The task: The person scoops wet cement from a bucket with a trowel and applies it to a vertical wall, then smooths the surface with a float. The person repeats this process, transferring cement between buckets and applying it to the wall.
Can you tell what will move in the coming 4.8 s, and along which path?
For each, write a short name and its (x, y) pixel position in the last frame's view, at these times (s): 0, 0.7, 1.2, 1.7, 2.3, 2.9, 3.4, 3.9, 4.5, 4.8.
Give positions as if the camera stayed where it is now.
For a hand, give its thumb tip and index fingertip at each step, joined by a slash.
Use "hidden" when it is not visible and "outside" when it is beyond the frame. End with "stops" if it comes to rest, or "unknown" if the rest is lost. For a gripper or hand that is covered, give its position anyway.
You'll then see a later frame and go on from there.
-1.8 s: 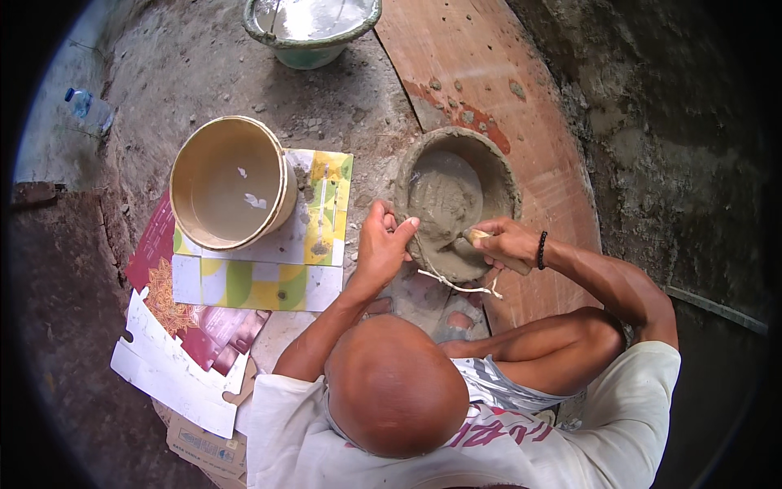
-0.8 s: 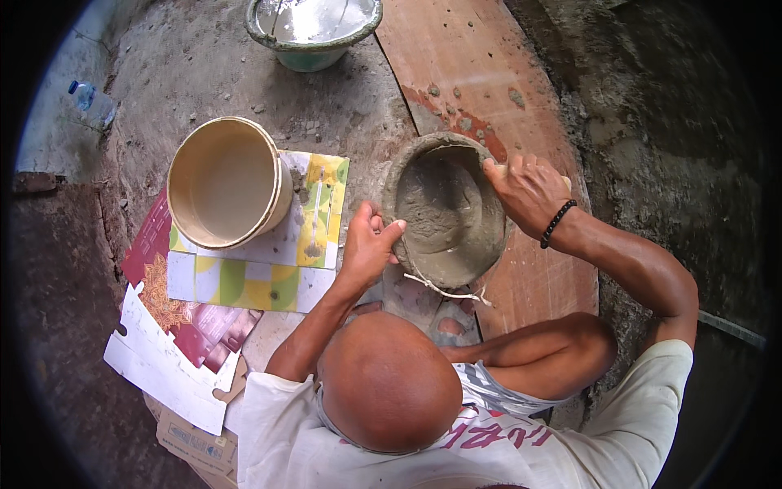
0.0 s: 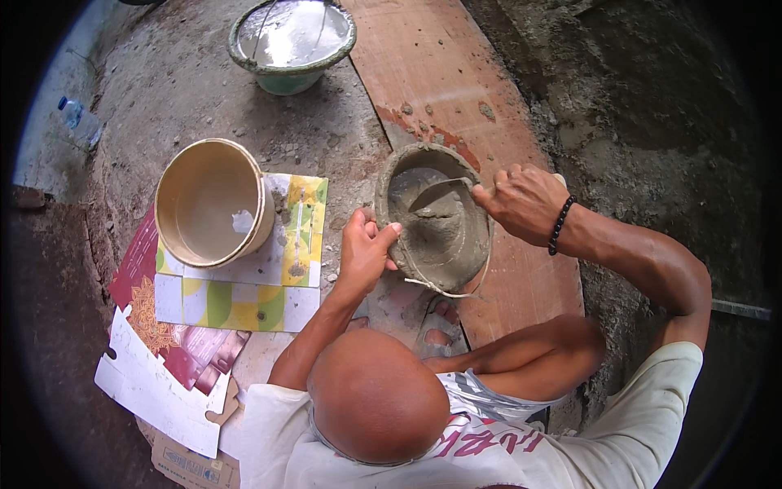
cement bucket with white rope handle: (433, 216) (439, 218) (432, 219) (429, 222) (439, 216) (374, 201) (358, 197) (376, 208) (383, 218) (415, 223)
wooden-handled trowel: (457, 187) (452, 240) (470, 174) (463, 187) (463, 206) (424, 215) (410, 228) (423, 222) (438, 216) (446, 212)
left hand: (396, 224)/(383, 221) (397, 236)/(382, 231) (388, 231)/(374, 222) (389, 237)/(373, 229) (392, 228)/(376, 222) (319, 218)/(323, 207) (300, 226)/(307, 205) (363, 227)/(362, 208) (364, 225)/(361, 220) (371, 249)/(374, 236)
right hand: (492, 203)/(490, 194) (459, 264)/(458, 257) (499, 210)/(495, 196) (499, 218)/(498, 211) (478, 237)/(477, 232) (441, 229)/(442, 221) (425, 224)/(428, 212) (430, 224)/(437, 227) (442, 212)/(441, 200) (449, 251)/(448, 250)

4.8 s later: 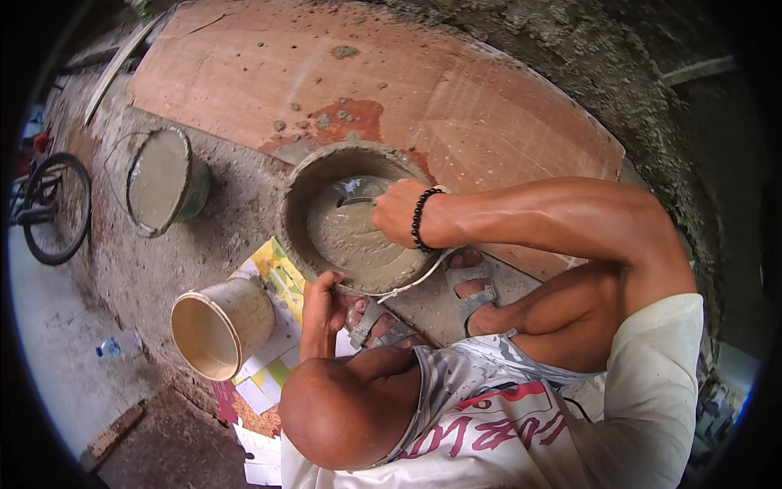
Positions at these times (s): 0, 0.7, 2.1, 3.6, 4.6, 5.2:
cement bucket with white rope handle: (357, 220) (366, 214) (372, 215) stops
wooden-handled trowel: (359, 199) (364, 224) (393, 223) (455, 70) (409, 193) outside
left hand: (336, 277)/(336, 260) (350, 271)/(343, 260) (361, 263)/(351, 248) (360, 259)/(350, 251) (363, 257)/(349, 237) (348, 264)/(339, 247)
right hand: (390, 229)/(394, 226) (412, 237)/(410, 226) (433, 228)/(431, 210) (539, 76)/(520, 51) (475, 193)/(455, 171) unknown

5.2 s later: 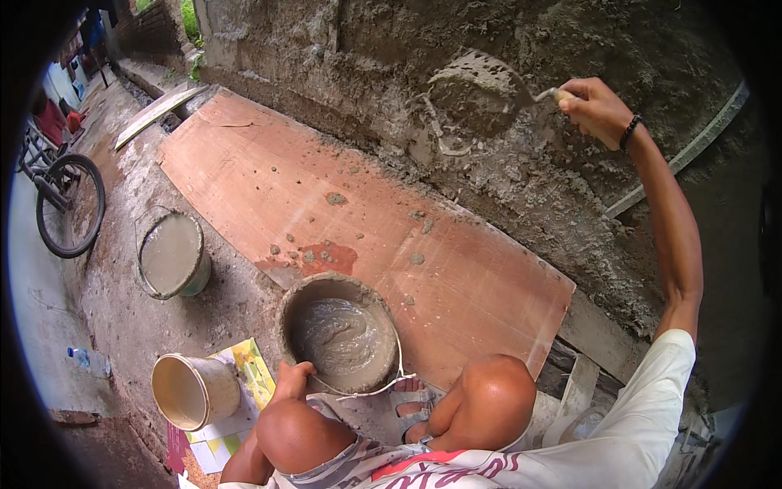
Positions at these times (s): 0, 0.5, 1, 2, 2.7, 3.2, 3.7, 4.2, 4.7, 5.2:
wooden-handled trowel: (499, 89) (405, 249) (369, 341) (450, 262) (421, 272) (372, 343) (363, 324) (495, 152) (617, 80) (676, 353)
left hand: (309, 371)/(305, 357) (324, 363)/(312, 353) (331, 365)/(308, 338) (314, 369)/(312, 353) (335, 361)/(318, 340) (334, 362)/(312, 333) (312, 365)/(308, 351) (302, 361)/(301, 354) (286, 385)/(277, 352) unknown
right hand: (570, 98)/(565, 98) (464, 249)/(452, 233) (394, 340)/(389, 331) (517, 269)/(508, 248) (478, 277)/(468, 259) (398, 344)/(392, 334) (406, 338)/(399, 323) (571, 154)/(559, 146) (708, 132)/(673, 103) (744, 325)/(712, 293)

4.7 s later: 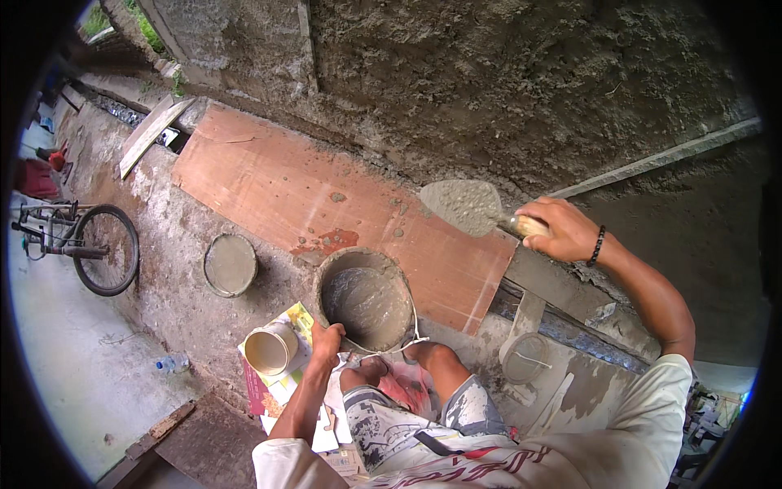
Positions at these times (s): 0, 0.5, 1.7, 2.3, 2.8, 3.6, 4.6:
cement bucket with white rope handle: (363, 301) (398, 323) (358, 346) (445, 303) (406, 330) (364, 360) (419, 348)
wooden-handled trowel: (479, 211) (424, 333) (600, 40) (480, 251) (435, 344) (634, 10) (439, 349)
left hand: (341, 330)/(331, 314) (362, 365)/(350, 337) (329, 401)/(316, 379) (392, 356)/(377, 308) (352, 383)/(336, 331) (328, 418)/(306, 386) (355, 394)/(321, 303)
right hand: (532, 243)/(522, 216) (468, 336)/(464, 321) (637, 83)/(628, 73) (525, 285)/(514, 265) (514, 359)/(500, 334) (672, 47)/(663, 39) (484, 357)/(465, 336)

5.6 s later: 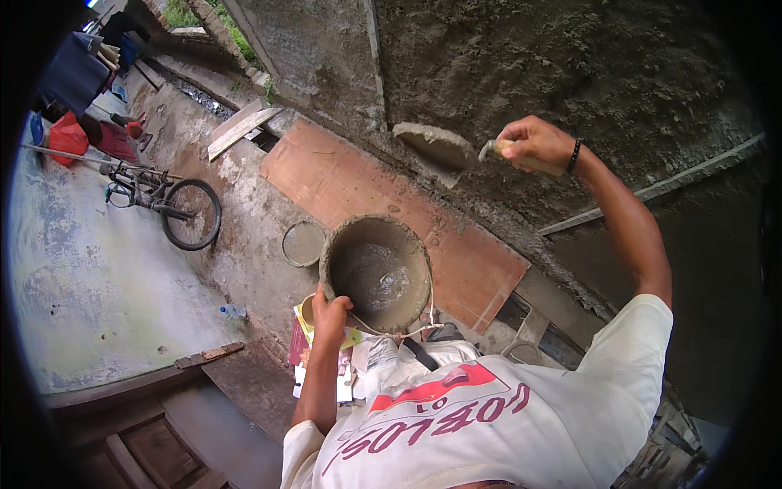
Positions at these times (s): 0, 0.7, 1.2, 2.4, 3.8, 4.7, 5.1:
cement bucket with white rope handle: (375, 274) (397, 265) (392, 260) (364, 280) (361, 258) (339, 267) (358, 269)
wooden-handled trowel: (462, 148) (425, 222) (416, 273) (481, 27) (384, 270) (369, 79) outside
left hand: (349, 306)/(341, 280) (370, 286)/(362, 252) (366, 276)/(356, 231) (340, 308)/(329, 282) (334, 280)/(322, 239) (316, 298)/(301, 273) (337, 297)/(324, 270)
right hand: (509, 147)/(507, 145) (467, 227)/(464, 219) (439, 279)/(429, 266) (510, 37)/(514, 27) (410, 276)/(401, 260) (431, 69)/(426, 69) (525, 11)/(527, 7)

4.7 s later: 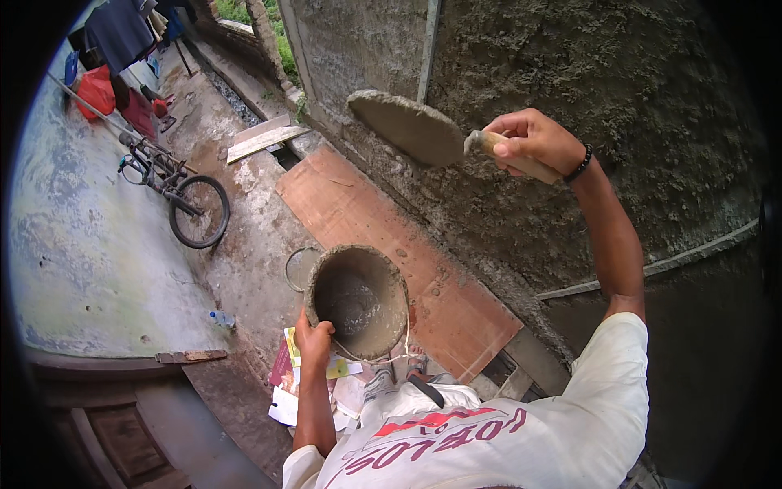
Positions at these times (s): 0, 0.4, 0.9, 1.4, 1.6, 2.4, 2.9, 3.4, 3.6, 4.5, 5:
cement bucket with white rope handle: (357, 302) (375, 308) (393, 295) (377, 300) (373, 307) (378, 306) (356, 308) (389, 331) (417, 331) (447, 314) (446, 332)
wooden-handled trowel: (440, 136) (556, 79) (422, 285) (385, 321) (403, 270) (391, 316) (393, 273) (586, 82) (594, 129) (437, 319) (451, 341)
left hand: (329, 328)/(317, 300) (350, 330)/(341, 301) (363, 319)/(360, 286) (345, 319)/(345, 286) (343, 322)/(341, 286) (346, 324)/(345, 284) (327, 328)/(320, 294) (363, 353)/(354, 320) (386, 352)/(380, 319) (421, 346)/(408, 309) (418, 358)/(413, 322)
right hand: (500, 143)/(491, 139) (582, 100)/(582, 94) (453, 309)/(448, 291) (423, 335)/(410, 322) (433, 301)/(429, 288) (417, 332)/(418, 318) (454, 307)/(454, 271) (606, 117)/(607, 115) (614, 162)/(612, 156) (451, 349)/(450, 334) (484, 361)/(479, 351)

